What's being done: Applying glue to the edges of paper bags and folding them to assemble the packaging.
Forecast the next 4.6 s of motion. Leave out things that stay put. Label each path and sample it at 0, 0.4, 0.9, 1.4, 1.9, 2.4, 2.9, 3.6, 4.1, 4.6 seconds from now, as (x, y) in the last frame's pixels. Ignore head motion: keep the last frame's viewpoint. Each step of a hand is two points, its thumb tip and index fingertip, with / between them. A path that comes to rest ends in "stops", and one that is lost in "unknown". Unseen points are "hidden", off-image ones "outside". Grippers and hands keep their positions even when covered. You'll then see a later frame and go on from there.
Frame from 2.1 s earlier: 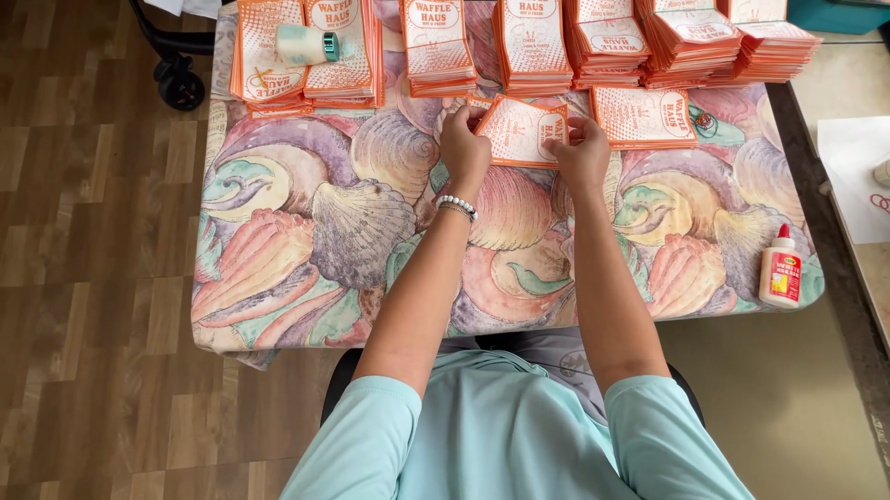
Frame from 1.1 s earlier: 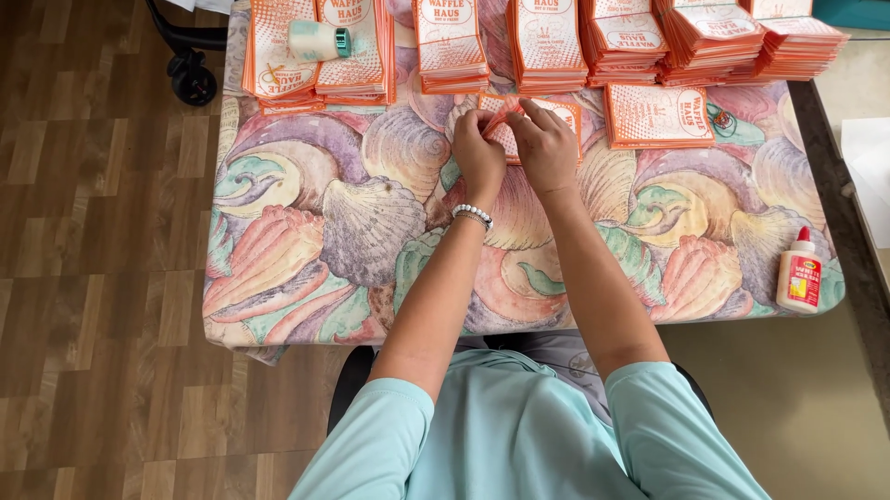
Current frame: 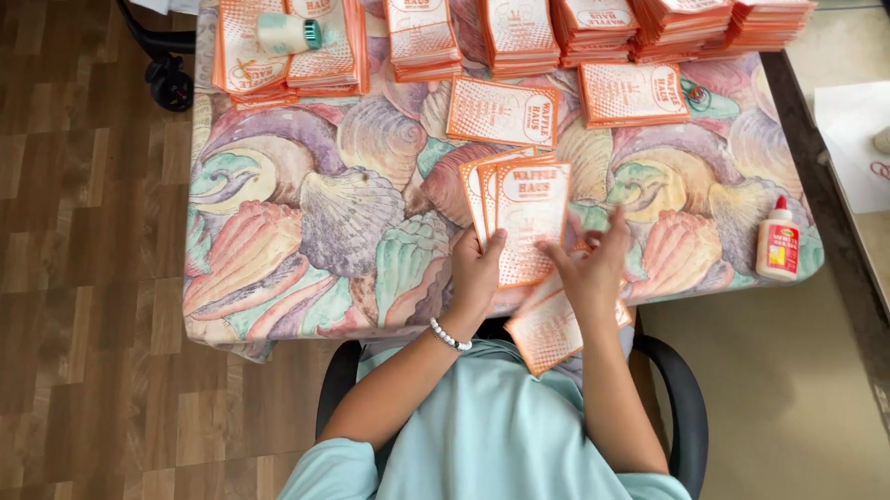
bunch of orange and white paper bags: (520, 218) (531, 236) (529, 243) (511, 213) (470, 200) (403, 209) (366, 227) (367, 233) (291, 241) (183, 252)
Waffle Haus paper bag: hidden hidden hidden (566, 211) (610, 211) stops
Waffle Haus paper bag: hidden hidden hidden hidden (520, 218) (544, 218) stops
left hand: (502, 225)/(499, 234) (512, 247)/(505, 249) (531, 246)/(516, 247) (521, 227)/(512, 223) (490, 225)/(478, 218) (425, 235)/(410, 225) (377, 240)/(362, 230) (345, 236)/(341, 236) (280, 251)/(270, 251) (198, 254)/(183, 261)
right hand: (538, 244)/(622, 209) (571, 203)/(577, 193) (544, 171)/(543, 146) (548, 225)/(576, 194) (528, 223)/(567, 177) (452, 230)/(500, 171) (446, 224)/(466, 176) (452, 210)/(499, 165) (395, 224)/(426, 160) (318, 237)/(336, 172)

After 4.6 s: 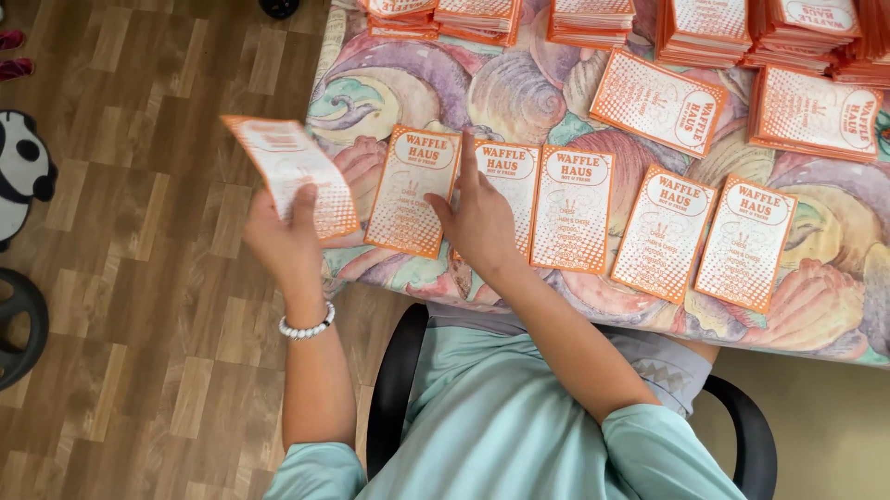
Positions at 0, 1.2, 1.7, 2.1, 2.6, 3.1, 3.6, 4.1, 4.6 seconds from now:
white glue bottle with red cap: outside outside outside outside outside outside (785, 313) (746, 300) (741, 288)
bunch of orange and white paper bags: (295, 178) (658, 107) stops
left hand: (315, 186)/(299, 189) (662, 295)/(672, 269) (710, 307)/(731, 286) (710, 304)/(747, 293) (692, 335)/(708, 300) (659, 314)/(677, 291) (644, 318)/(672, 292) (639, 319)/(666, 297) (640, 318)/(665, 297)
right hand: (431, 197)/(472, 134) (728, 291)/(779, 307) (760, 290)/(800, 281) (837, 283)/outside (861, 305)/outside outside (786, 297)/(809, 296) (712, 279)/(761, 274) (704, 276)/(738, 273)

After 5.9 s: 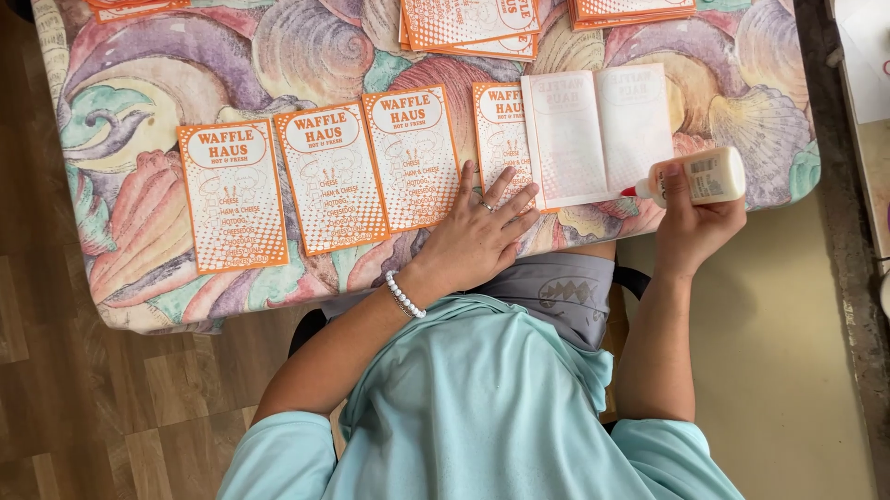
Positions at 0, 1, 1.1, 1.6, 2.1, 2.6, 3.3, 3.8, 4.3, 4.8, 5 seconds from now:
white glue bottle with red cap: (693, 179) (653, 171) (618, 170) (595, 148) (590, 99) (578, 35) (781, 111) (758, 153) stops
Waffle Haus paper bag: (598, 136) (598, 136) (598, 136) (598, 136) (598, 136) (598, 136) (589, 138) (584, 142) (586, 144) (568, 147) (575, 156)
left hand: (521, 244)/(538, 214) (513, 246)/(530, 212) (515, 245)/(533, 213) (515, 243)/(531, 211) (516, 243)/(530, 209) (514, 237)/(529, 207) (554, 197)/(530, 204) (548, 235)/(526, 232) (581, 122)/(625, 58) (567, 128)/(619, 53) (563, 120)/(599, 58)
right hand: (673, 164)/(688, 178) (623, 167)/(653, 159) (583, 167)/(611, 151) (563, 146)/(593, 130) (565, 98)/(590, 80) (549, 29)/(576, 35) (794, 108)/(798, 103) (780, 151)/(790, 159) (708, 175)/(731, 162) (726, 211)/(740, 197) (723, 211)/(737, 198)

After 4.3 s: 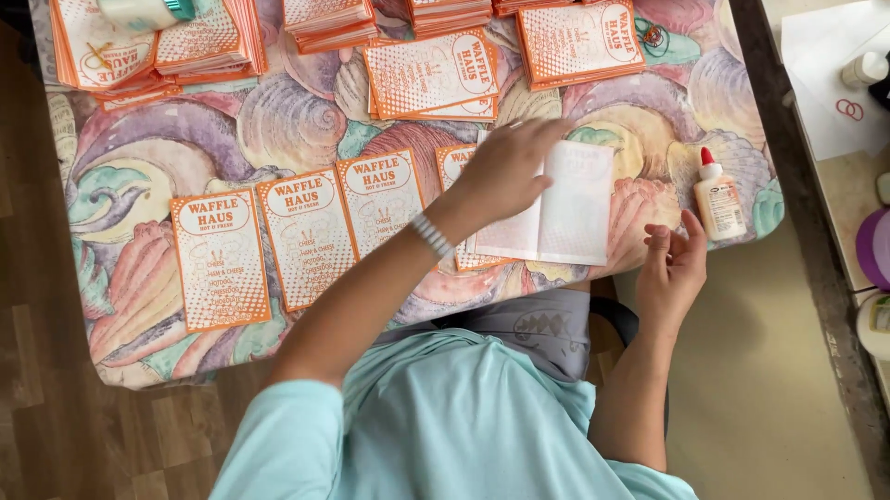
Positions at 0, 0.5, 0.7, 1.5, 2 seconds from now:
Waffle Haus paper bag: (547, 201) (539, 198) (548, 205) (536, 252) (546, 282)
left hand: (541, 180)/(574, 125) (536, 180)/(579, 112) (534, 171)/(563, 115) (518, 193)/(526, 196) (553, 278)/(554, 224)
right hand: (665, 226)/(688, 212) (688, 259)/(702, 244) (686, 259)/(701, 245) (580, 267)/(610, 202) (565, 268)/(610, 201)

